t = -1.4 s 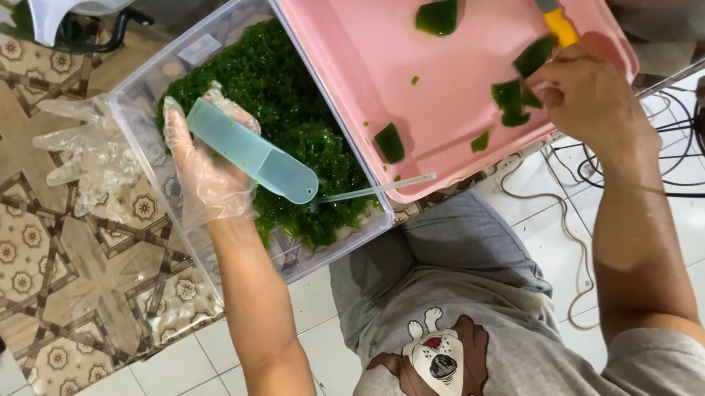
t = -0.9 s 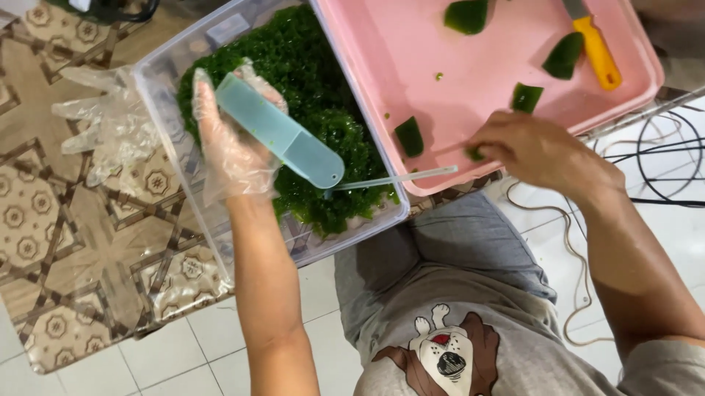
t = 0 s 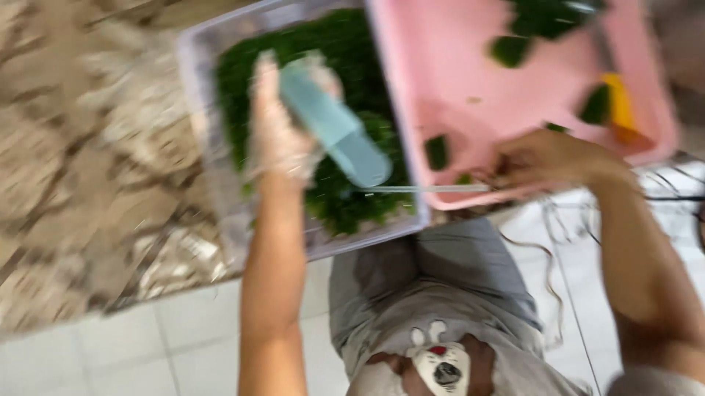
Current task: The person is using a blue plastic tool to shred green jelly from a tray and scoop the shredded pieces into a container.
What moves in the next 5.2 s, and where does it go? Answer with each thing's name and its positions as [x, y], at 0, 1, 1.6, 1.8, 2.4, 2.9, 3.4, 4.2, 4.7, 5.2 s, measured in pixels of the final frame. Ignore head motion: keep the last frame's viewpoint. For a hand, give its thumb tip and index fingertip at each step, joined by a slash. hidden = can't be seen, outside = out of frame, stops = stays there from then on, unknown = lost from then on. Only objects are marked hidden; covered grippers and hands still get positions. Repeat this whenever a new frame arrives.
blue plastic shredder tube: [334, 124] [324, 116] [295, 109] [290, 110] [323, 122] [332, 123] [334, 121] [332, 119] [334, 112] [338, 120]
pale blue plastic plunger: [421, 189] [421, 189] [394, 187] [405, 167] [380, 150] [356, 153] [359, 145] hidden hidden hidden
left hand: [265, 57]/[307, 60] [252, 67]/[290, 59] [207, 90]/[228, 79] [199, 93]/[211, 76] [224, 81]/[241, 59] [260, 67]/[285, 67] [265, 70]/[284, 66] [259, 72]/[286, 68] [263, 68]/[294, 59] [267, 72]/[291, 75]
right hand: [495, 186]/[490, 184] [441, 182]/[437, 165] [445, 198]/[439, 204] [457, 189]/[449, 192] [398, 170]/[397, 160] [354, 165]/[354, 152] [353, 156]/[358, 148] [359, 134]/[366, 130] [363, 115]/[369, 119] [354, 111]/[376, 134]

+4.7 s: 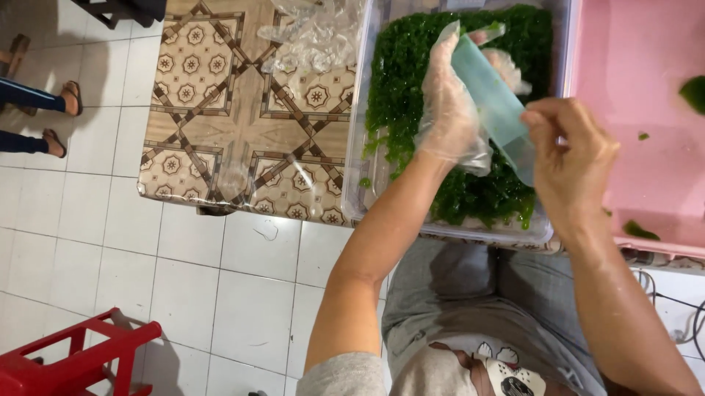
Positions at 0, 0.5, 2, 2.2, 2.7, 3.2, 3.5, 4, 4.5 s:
blue plastic shredder tube: [493, 102] [490, 112] [462, 107] [462, 113] [465, 113] [467, 115] [471, 114] [463, 119] [463, 118]
pale blue plastic plunger: hidden hidden [535, 109] [522, 116] [519, 116] [512, 126] [527, 128] [513, 137] [533, 140]
left hand: [446, 42]/[478, 43] [445, 48]/[465, 57] [473, 138]/[470, 85] [471, 146]/[477, 95] [476, 147]/[492, 115] [478, 151]/[486, 130] [480, 150]/[497, 121] [475, 153]/[489, 127] [473, 151]/[489, 123]
right hand: [530, 111]/[533, 118] [521, 105]/[532, 134] [584, 146]/[573, 121] [568, 141]/[555, 122] [561, 135]/[552, 120] [574, 131]/[550, 119] [575, 149]/[567, 125] [579, 142]/[553, 129] [599, 154]/[577, 137]

